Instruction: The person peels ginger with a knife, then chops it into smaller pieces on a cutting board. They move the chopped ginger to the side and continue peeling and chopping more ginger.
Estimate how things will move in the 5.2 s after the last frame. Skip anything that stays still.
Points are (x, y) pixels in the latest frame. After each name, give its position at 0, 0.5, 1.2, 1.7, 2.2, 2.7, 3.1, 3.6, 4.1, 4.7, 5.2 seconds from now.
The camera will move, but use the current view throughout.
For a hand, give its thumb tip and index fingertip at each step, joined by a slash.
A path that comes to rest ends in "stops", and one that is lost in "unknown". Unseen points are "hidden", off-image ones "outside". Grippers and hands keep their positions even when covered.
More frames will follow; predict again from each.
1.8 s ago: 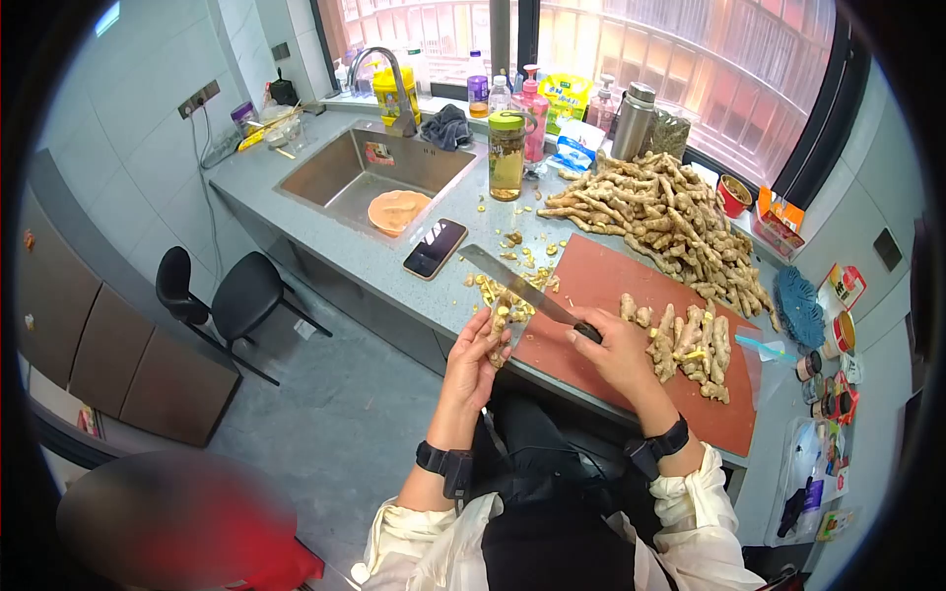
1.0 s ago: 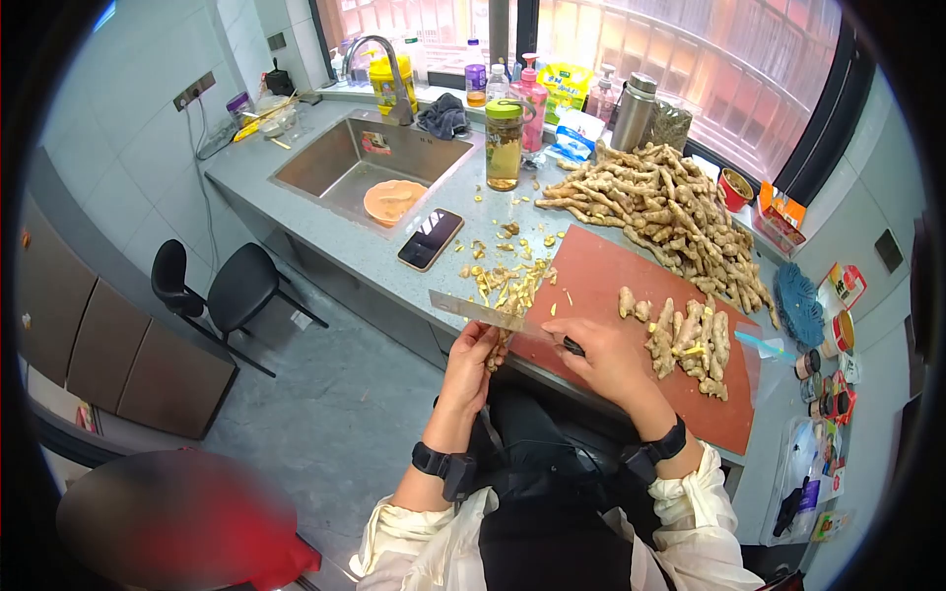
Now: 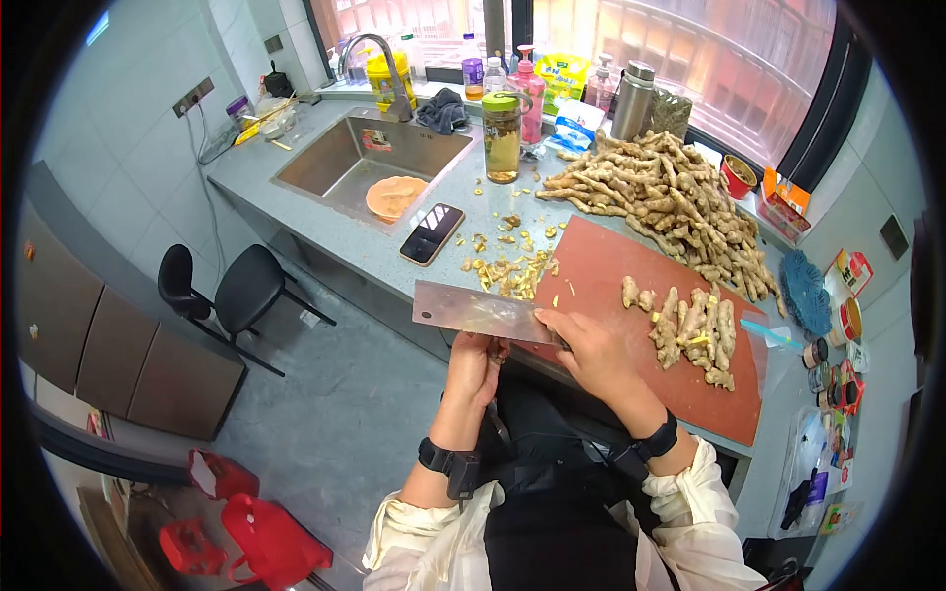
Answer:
steel cleaver with black handle: (489, 315) (488, 318) (493, 297) (492, 327) (506, 294) (484, 335) (505, 296) (492, 324) (493, 323) (487, 324) (508, 303)
long knobby ginger piece: (498, 347) (498, 350) (495, 341) (498, 361) (484, 336) (489, 369) (481, 335) (489, 363) (488, 361) (485, 360) (486, 346)
left hand: (490, 321)/(495, 313) (495, 324)/(497, 317) (480, 318)/(492, 317) (483, 323)/(499, 320) (462, 321)/(487, 324) (468, 322)/(484, 324) (460, 317)/(485, 321) (478, 330)/(490, 336) (479, 329)/(491, 340) (476, 326)/(494, 333) (473, 326)/(494, 332)
right hand: (558, 349)/(544, 313) (552, 349)/(542, 319) (550, 347)/(541, 311) (554, 353)/(544, 322) (567, 331)/(556, 301) (548, 355)/(535, 323) (567, 336)/(554, 303) (557, 348)/(544, 316) (558, 347)/(547, 317) (556, 349)/(541, 319) (571, 340)/(558, 309)

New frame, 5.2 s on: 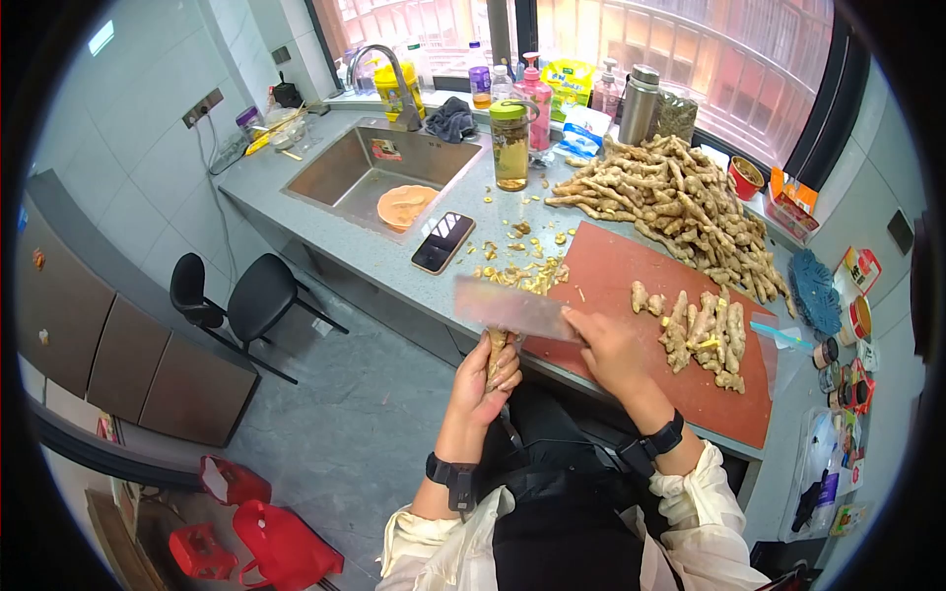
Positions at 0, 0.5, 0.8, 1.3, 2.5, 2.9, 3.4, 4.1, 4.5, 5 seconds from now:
steel cleaver with black handle: (519, 310) (498, 350) (494, 357) (511, 314) (504, 344) (499, 353) (506, 345) (520, 322) (516, 320) (493, 365)
long knobby ginger piece: (497, 353) (501, 327) (503, 313) (508, 357) (505, 308) (503, 314) (507, 318) (507, 363) (505, 361) (502, 320)
right hand: (582, 345)/(568, 315) (572, 367)/(555, 336) (568, 366)/(549, 338) (572, 340)/(562, 313) (569, 360)/(556, 332) (569, 362)/(551, 336) (575, 363)/(559, 333) (586, 350)/(572, 325) (582, 352)/(567, 324) (564, 378)/(548, 350)

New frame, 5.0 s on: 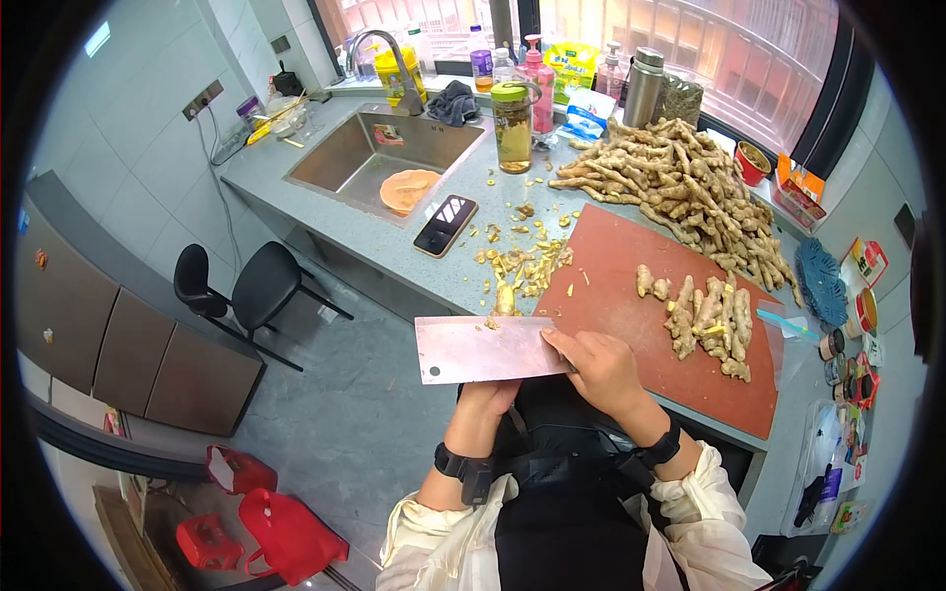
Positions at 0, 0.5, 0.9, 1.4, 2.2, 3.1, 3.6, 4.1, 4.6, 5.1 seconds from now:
steel cleaver with black handle: (495, 349) (493, 340) (513, 303) (496, 335) (527, 324) (568, 281) (572, 280) (567, 282) (509, 293) (498, 318)
long knobby ginger piece: (504, 303) (503, 297) (512, 336) (508, 294) (505, 312) (514, 322) (555, 346) (517, 330) (513, 335) (518, 352)
left hand: (487, 324)/(508, 317) (490, 323)/(513, 314) (494, 311)/(510, 314) (491, 319)/(512, 312) (487, 309)/(510, 308) (525, 328)/(517, 308) (544, 348)/(549, 317) (506, 325)/(516, 315) (499, 312)/(516, 303) (503, 314)/(517, 307)
right hand: (567, 363)/(551, 333) (563, 355)/(546, 325) (577, 339)/(563, 305) (566, 351)/(549, 322) (547, 343)/(542, 314) (588, 318)/(591, 287) (577, 317)/(566, 319) (616, 329)/(612, 294) (567, 343)/(559, 298) (561, 359)/(545, 311)

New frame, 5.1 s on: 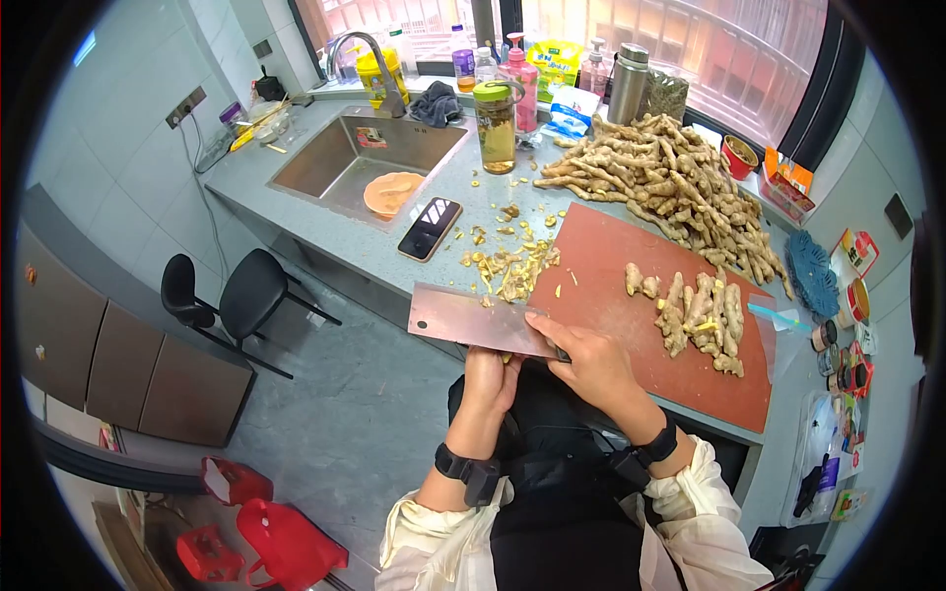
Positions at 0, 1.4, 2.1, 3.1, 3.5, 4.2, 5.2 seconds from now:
steel cleaver with black handle: (485, 324) (531, 262) (594, 263) (647, 285) (730, 293) (672, 288) (667, 310)
long knobby ginger piece: (507, 356) (495, 312) (535, 323) (594, 321) (650, 318) stops
small clump of ginger peel scraps: hidden hidden hidden (515, 316) (515, 316) (512, 319) (508, 267)
left hand: (491, 319)/(504, 311) (482, 300)/(493, 287) (527, 330)/(534, 298) (587, 326)/(582, 305) (640, 317)/(639, 292) (523, 338)/(512, 308) (506, 265)/(505, 260)
right hand: (551, 362)/(533, 315) (575, 319)/(572, 278) (613, 323)/(623, 285) (659, 352)/(670, 316) (714, 357)/(727, 330) (673, 359)/(684, 327) (669, 371)/(680, 337)

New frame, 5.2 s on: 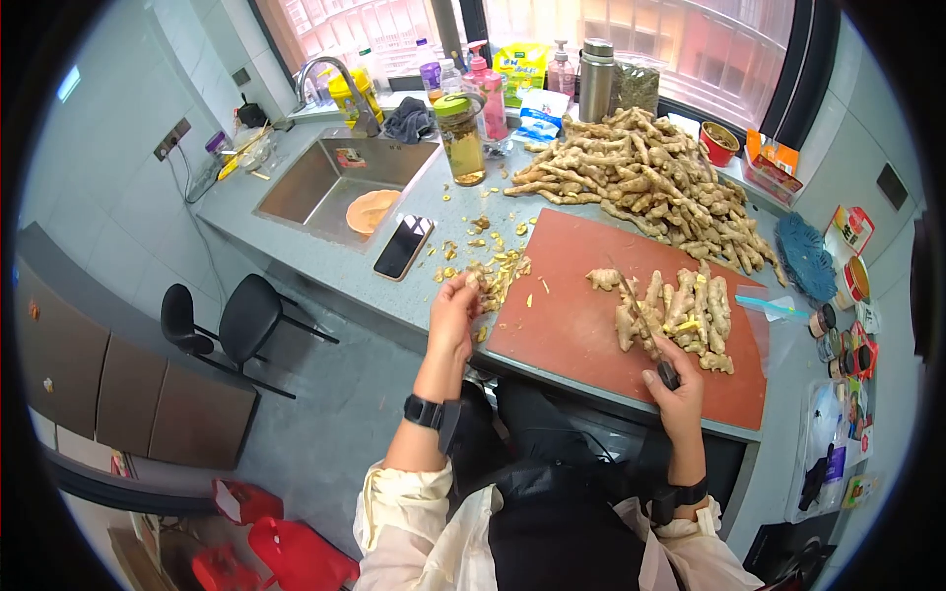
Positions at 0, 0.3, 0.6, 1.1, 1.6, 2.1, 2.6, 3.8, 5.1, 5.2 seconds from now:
steel cleaver with black handle: (639, 313) (686, 314) (719, 312) (723, 327) (690, 312) (593, 315) (548, 310) (483, 360) (461, 349) (461, 346)
thick branched ginger piece: (650, 331) (650, 331) (650, 331) (659, 332) (609, 313) (558, 334) (566, 366) (506, 330) hidden hidden
left hand: (474, 279)/(473, 274) (500, 245)/(483, 228) (622, 321)/(635, 304) (635, 326)/(660, 311) (597, 321)/(613, 308) (545, 324)/(563, 310) (551, 360)/(563, 340) (481, 350)/(496, 334) (466, 344)/(460, 327) (464, 342)/(460, 327)
right hand: (645, 376)/(655, 340) (685, 379)/(700, 347) (708, 379)/(724, 349) (713, 388)/(729, 358) (692, 381)/(708, 346) (627, 383)/(638, 340) (594, 381)/(598, 336) (563, 390)/(542, 359) (538, 351)/(501, 328) (534, 348)/(500, 325)

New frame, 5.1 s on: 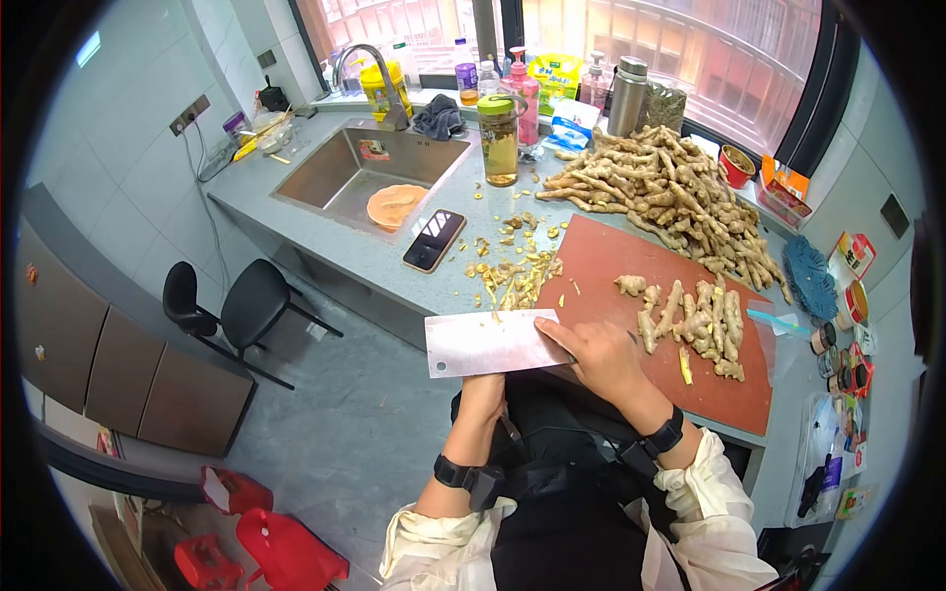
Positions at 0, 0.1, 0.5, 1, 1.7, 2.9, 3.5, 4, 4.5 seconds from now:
steel cleaver with black handle: (501, 341) (501, 339) (499, 330) (505, 323) (532, 296) (509, 338) (518, 318) (525, 313) (523, 308)
thick branched ginger piece: hidden hidden (501, 359) (502, 353) (501, 335) hidden (510, 353) (510, 350) (513, 343)
right hand: (575, 348)/(544, 322) (570, 345)/(543, 320) (551, 343)/(539, 312) (574, 335)/(553, 311) (589, 322)/(573, 296) (576, 353)/(559, 325) (590, 339)/(568, 308) (583, 343)/(570, 311) (587, 357)/(574, 330)

